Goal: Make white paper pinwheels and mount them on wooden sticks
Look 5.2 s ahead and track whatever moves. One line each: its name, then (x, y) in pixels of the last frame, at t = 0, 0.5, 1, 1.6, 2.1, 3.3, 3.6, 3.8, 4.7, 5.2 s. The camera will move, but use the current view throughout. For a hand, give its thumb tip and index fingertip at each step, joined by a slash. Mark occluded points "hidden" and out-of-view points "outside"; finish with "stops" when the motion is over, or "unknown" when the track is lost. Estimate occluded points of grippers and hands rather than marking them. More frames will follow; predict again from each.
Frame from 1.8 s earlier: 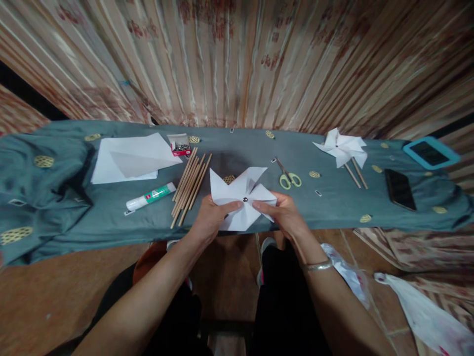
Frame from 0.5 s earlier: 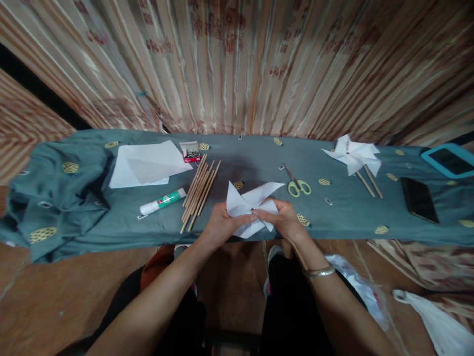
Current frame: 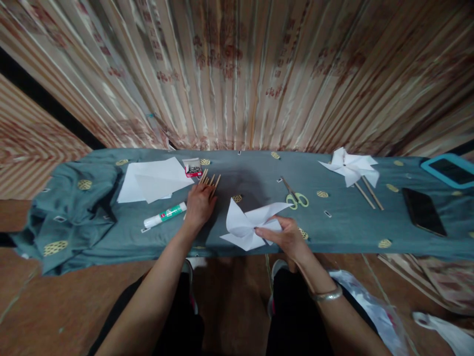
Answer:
white paper pinwheel: (253, 225) (254, 234) (261, 238) (283, 265) (287, 261) (279, 265) (279, 264) (279, 263) (272, 249) (270, 243)
wooden stick: hidden hidden (240, 189) (268, 239) (270, 238) (269, 241) (268, 241) (268, 240) hidden hidden
left hand: (214, 196)/(216, 190) (218, 191)/(220, 192) (239, 195)/(239, 194) (264, 243)/(267, 241) (268, 247)/(267, 244) (265, 245)/(265, 244) (262, 246)/(265, 246) (266, 246)/(264, 247) (262, 246)/(259, 254) (256, 247)/(251, 256)
right hand: (255, 232)/(256, 228) (255, 239)/(256, 235) (265, 245)/(265, 243) (293, 265)/(287, 255) (296, 259)/(291, 251) (289, 260)/(286, 252) (292, 260)/(288, 253) (291, 261)/(287, 252) (287, 246)/(283, 246) (276, 240)/(276, 240)

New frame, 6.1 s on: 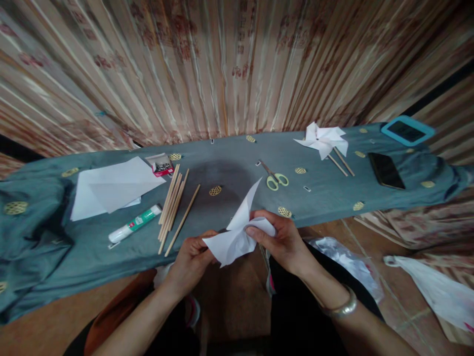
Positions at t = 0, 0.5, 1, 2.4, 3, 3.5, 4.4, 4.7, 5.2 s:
white paper pinwheel: (241, 233) (236, 232) (236, 232) (230, 235) (238, 253) (244, 249) (239, 218) (236, 223) (236, 226)
wooden stick: hidden hidden hidden hidden (236, 231) (213, 217) (198, 232) (194, 235) (195, 235)
left hand: (233, 247)/(227, 257) (230, 251)/(220, 262) (230, 250)/(220, 262) (224, 245)/(222, 255) (215, 250)/(219, 255) (209, 224)/(214, 220) (233, 231)/(231, 222) (228, 231)/(227, 228) (231, 234)/(230, 229)
right hand: (247, 229)/(246, 228) (244, 229)/(244, 229) (244, 230)/(244, 228) (244, 229)/(245, 228) (250, 249)/(240, 238) (250, 251)/(242, 235) (242, 227)/(247, 229) (239, 232)/(243, 232) (237, 234)/(244, 233)

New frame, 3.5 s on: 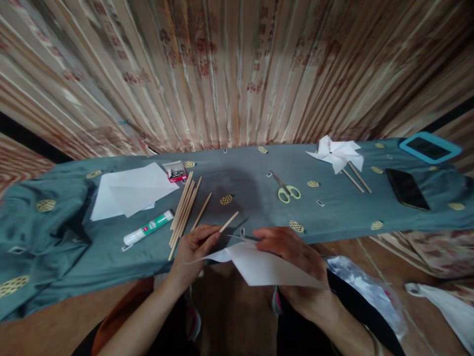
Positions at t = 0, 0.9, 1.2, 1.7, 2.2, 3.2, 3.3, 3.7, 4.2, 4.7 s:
white paper pinwheel: (259, 264) (253, 231) (249, 236) (249, 238) (261, 240) (261, 273) (264, 275) (263, 281) (260, 281) (258, 281)
wooden stick: (224, 226) (211, 241) (206, 245) (208, 244) (212, 240) (236, 238) (240, 241) (238, 249) (241, 253) (240, 255)
left hand: (222, 233)/(226, 229) (246, 244)/(244, 233) (241, 242)/(239, 240) (244, 246)/(243, 240) (210, 225)/(218, 218) (234, 250)/(237, 247) (236, 254)/(240, 252) (231, 266)/(237, 260) (232, 271)/(237, 262) (230, 271)/(237, 265)
right hand: (265, 267)/(257, 250) (256, 240)/(261, 243) (253, 245)/(256, 246) (252, 248)/(257, 247) (264, 248)/(265, 246) (266, 264)/(259, 264) (266, 263)/(259, 262) (273, 264)/(260, 263) stops

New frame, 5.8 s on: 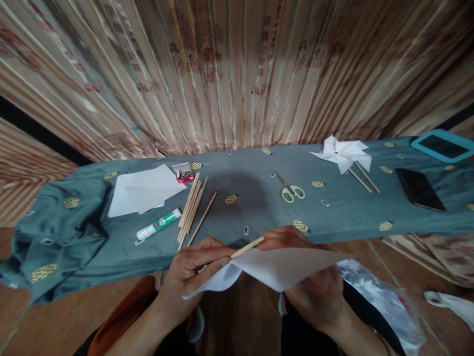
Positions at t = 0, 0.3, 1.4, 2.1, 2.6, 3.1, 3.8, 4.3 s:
white paper pinwheel: (263, 267) (260, 244) (250, 237) (251, 243) (239, 241) (234, 235) stops
wooden stick: (241, 250) (241, 246) (216, 260) (218, 311) (222, 316) (228, 300) (231, 292) (233, 290)
left hand: (231, 261)/(241, 257) (235, 258)/(240, 269) (234, 263)/(241, 262) (244, 269)/(249, 266) (237, 267)/(240, 253) (236, 259)/(237, 252) (237, 257)/(241, 253) (238, 256)/(244, 253)
right hand: (271, 255)/(261, 255) (261, 245)/(254, 244) (251, 239)/(251, 231) (249, 242)/(252, 235) (235, 245)/(243, 237) (233, 235)/(239, 234) (240, 232)/(245, 231) (239, 232)/(242, 232)

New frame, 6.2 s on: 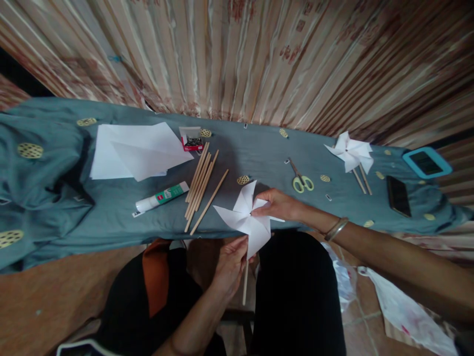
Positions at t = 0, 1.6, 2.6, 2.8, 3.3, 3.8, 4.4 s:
white paper pinwheel: (249, 216) (251, 220) (253, 155) (258, 149) (242, 185) stops
wooden stick: (246, 271) hidden (249, 208) (252, 207) (252, 188) (229, 201) (204, 175)
small metal thumbtack: hidden (251, 215) (243, 156) (250, 152) hidden hidden hidden
right hand: (252, 216)/(255, 216) (261, 213)/(257, 209) (242, 221)/(241, 225) (244, 217)/(242, 221) (248, 221)/(246, 221) (276, 187)/(269, 185) (263, 182)/(257, 182)

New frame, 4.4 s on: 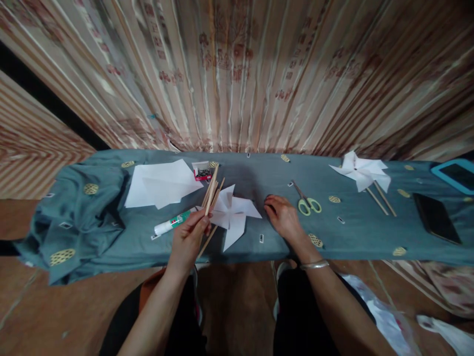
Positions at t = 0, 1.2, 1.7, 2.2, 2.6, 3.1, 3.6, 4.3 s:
white paper pinwheel: (232, 213) (239, 216) (249, 205) (258, 201) (262, 201) (263, 200) (263, 200) (251, 195)
wooden stick: (209, 203) (208, 189) stops
small metal thumbtack: hidden hidden (270, 218) (265, 216) (268, 215) (269, 215) (270, 211) (281, 212)
left hand: (211, 217)/(212, 209) (225, 209)/(224, 186) (239, 207)/(234, 194) (249, 203)/(245, 195) (251, 204)/(249, 196) (252, 204)/(250, 198) (253, 204)/(250, 198) (241, 197)/(237, 190)
right hand: (267, 206)/(262, 206) (265, 213)/(265, 211) (274, 221)/(274, 214) (268, 220)/(267, 214) (270, 218)/(270, 212) (271, 217)/(272, 211) (272, 215)/(272, 208) (285, 218)/(274, 215)

